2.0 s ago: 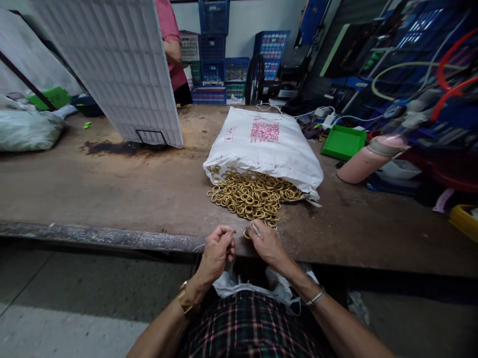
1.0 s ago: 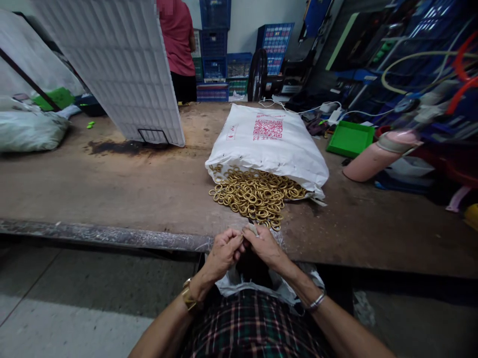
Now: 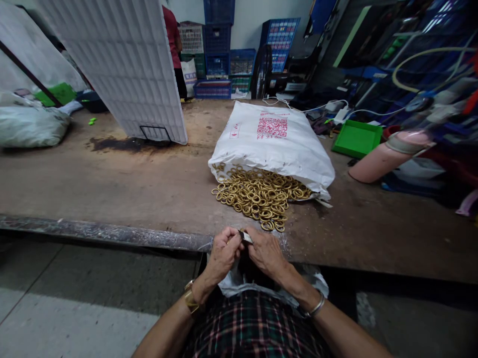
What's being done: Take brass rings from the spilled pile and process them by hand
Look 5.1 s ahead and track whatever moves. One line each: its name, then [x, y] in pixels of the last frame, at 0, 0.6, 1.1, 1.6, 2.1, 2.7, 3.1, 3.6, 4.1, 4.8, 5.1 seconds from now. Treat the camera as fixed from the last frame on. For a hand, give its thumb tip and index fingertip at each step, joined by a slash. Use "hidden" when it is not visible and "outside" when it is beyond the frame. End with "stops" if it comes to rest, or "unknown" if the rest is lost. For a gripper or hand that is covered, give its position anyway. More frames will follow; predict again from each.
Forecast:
small white-handled knife: [246, 237] [249, 226] [237, 208] [238, 206] [248, 210] [254, 224] [256, 227] [250, 227] stops
handful of brass rings: hidden hidden [225, 253] [222, 253] [223, 250] [223, 248] [226, 247] [223, 239] [221, 239] hidden hidden
brass ring: [241, 236] [246, 239] [231, 231] [229, 234] [227, 234] hidden hidden hidden hidden hidden hidden
brass ring: hidden hidden hidden hidden hidden [241, 222] [240, 232] [238, 234] stops
left hand: [242, 233]/[240, 241] [245, 238]/[242, 247] [232, 233]/[233, 238] [227, 232]/[227, 240] [227, 232]/[228, 239] [227, 228]/[227, 236] [233, 229]/[230, 234] [238, 230]/[235, 238] [236, 231]/[236, 236] stops
right hand: [251, 241]/[244, 238] [252, 231]/[248, 228] [244, 211]/[242, 207] [244, 209]/[241, 206] [247, 211]/[243, 208] [243, 219]/[241, 225] [243, 226]/[245, 234] [240, 227]/[245, 235] [238, 227]/[242, 235] stops

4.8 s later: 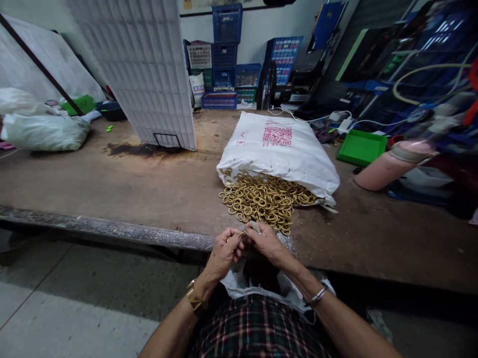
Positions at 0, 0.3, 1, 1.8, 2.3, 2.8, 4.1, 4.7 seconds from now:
small white-handled knife: [255, 227] [254, 227] [258, 227] [252, 228] [242, 221] [258, 223] [258, 227] [252, 237]
handful of brass rings: hidden hidden hidden hidden [225, 247] [223, 242] [232, 238] [230, 238]
brass ring: [243, 234] [243, 234] [244, 233] [241, 234] [228, 232] hidden hidden hidden
left hand: [243, 233]/[242, 240] [243, 232]/[243, 239] [243, 232]/[242, 240] [239, 236]/[238, 243] [229, 230]/[229, 231] [228, 226]/[228, 231] [249, 231]/[248, 240] [246, 232]/[245, 241]
right hand: [245, 229]/[248, 237] [244, 227]/[248, 237] [250, 228]/[252, 239] [257, 233]/[252, 231] [250, 225]/[246, 221] [255, 224]/[253, 227] [249, 227]/[250, 238] [251, 238]/[247, 243]

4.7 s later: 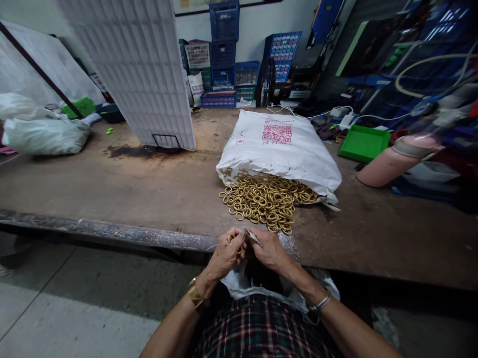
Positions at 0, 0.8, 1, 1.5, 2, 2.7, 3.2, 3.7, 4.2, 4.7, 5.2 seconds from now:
small white-handled knife: [252, 237] [250, 239] [250, 239] [249, 238] [244, 225] [238, 219] [256, 225] [270, 228] [268, 229] [266, 227] [264, 228]
handful of brass rings: [230, 239] [229, 240] [229, 241] [228, 242] [234, 259] hidden hidden hidden hidden hidden hidden
brass ring: [246, 234] [244, 236] [244, 236] [243, 236] [248, 248] hidden hidden hidden hidden hidden hidden
brass ring: hidden hidden hidden hidden hidden hidden [244, 228] [254, 236] stops
right hand: [252, 238]/[248, 244] [256, 244]/[249, 240] [255, 244]/[249, 240] [254, 243]/[248, 240] [250, 230]/[244, 225] [246, 223]/[242, 218] [248, 224]/[249, 230] [255, 234]/[261, 238] [257, 231]/[260, 237] [253, 232]/[251, 233] [252, 228]/[255, 240]

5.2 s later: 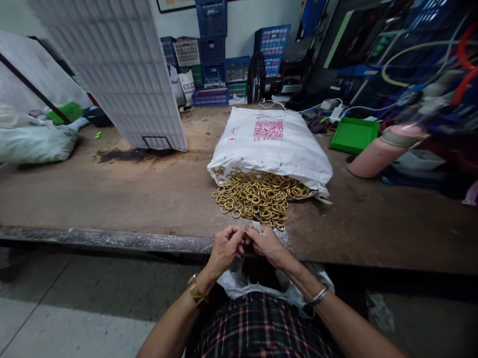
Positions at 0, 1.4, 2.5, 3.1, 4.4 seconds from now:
small white-handled knife: [257, 226] [255, 227] [248, 237] stops
right hand: [245, 227]/[249, 239] [243, 228]/[248, 240] [252, 240]/[245, 242] stops

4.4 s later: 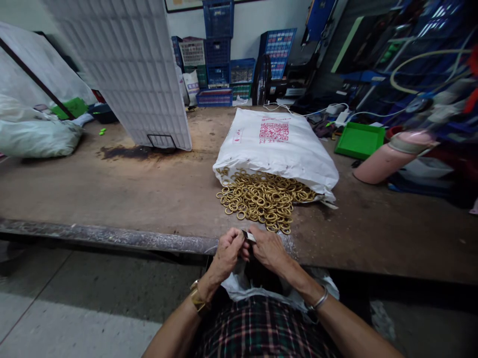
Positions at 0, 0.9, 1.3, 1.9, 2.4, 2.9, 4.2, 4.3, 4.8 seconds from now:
small white-handled knife: [250, 237] [240, 218] [243, 220] [264, 227] [262, 228] [260, 227] [252, 230] [250, 225] [236, 212]
brass ring: [244, 235] [236, 240] [228, 247] hidden hidden hidden hidden hidden [230, 256]
brass ring: hidden hidden [239, 222] [252, 236] [250, 235] [250, 234] [248, 237] [248, 239] [235, 238]
left hand: [245, 233]/[244, 241] [238, 237]/[237, 233] [232, 231]/[232, 238] [247, 241]/[255, 231] [250, 236]/[253, 240] [254, 232]/[251, 241] [247, 236]/[246, 247] [245, 237]/[245, 246] [236, 234]/[236, 235]
right hand: [255, 241]/[249, 237] [242, 219]/[243, 216] [244, 221]/[242, 220] [251, 232]/[251, 232] [251, 229]/[254, 240] [251, 230]/[254, 240] [258, 236]/[252, 232] [256, 230]/[251, 227] [244, 214]/[242, 212]

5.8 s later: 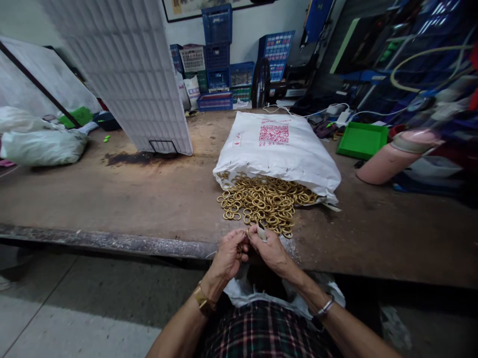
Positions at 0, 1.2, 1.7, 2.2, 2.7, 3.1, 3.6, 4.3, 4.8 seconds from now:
small white-handled knife: [261, 233] [265, 235] [262, 234] [264, 230] [261, 233] [261, 234] [259, 240] [253, 244] [299, 225]
brass ring: [247, 234] [253, 240] [251, 239] [253, 238] [252, 238] [252, 238] [253, 240] [249, 242] [255, 247]
left hand: [247, 231]/[248, 236] [253, 235]/[249, 243] [252, 236]/[250, 243] [255, 237]/[253, 244] [255, 239]/[251, 247] [255, 239]/[252, 250] [252, 238]/[250, 246] [251, 242]/[247, 250] [256, 242]/[258, 254]
right hand: [249, 233]/[250, 239] [254, 233]/[255, 240] [253, 233]/[258, 243] [255, 229]/[260, 241] [253, 232]/[259, 244] [253, 233]/[259, 244] [262, 244]/[257, 248] [262, 249]/[255, 243] [298, 228]/[296, 226]

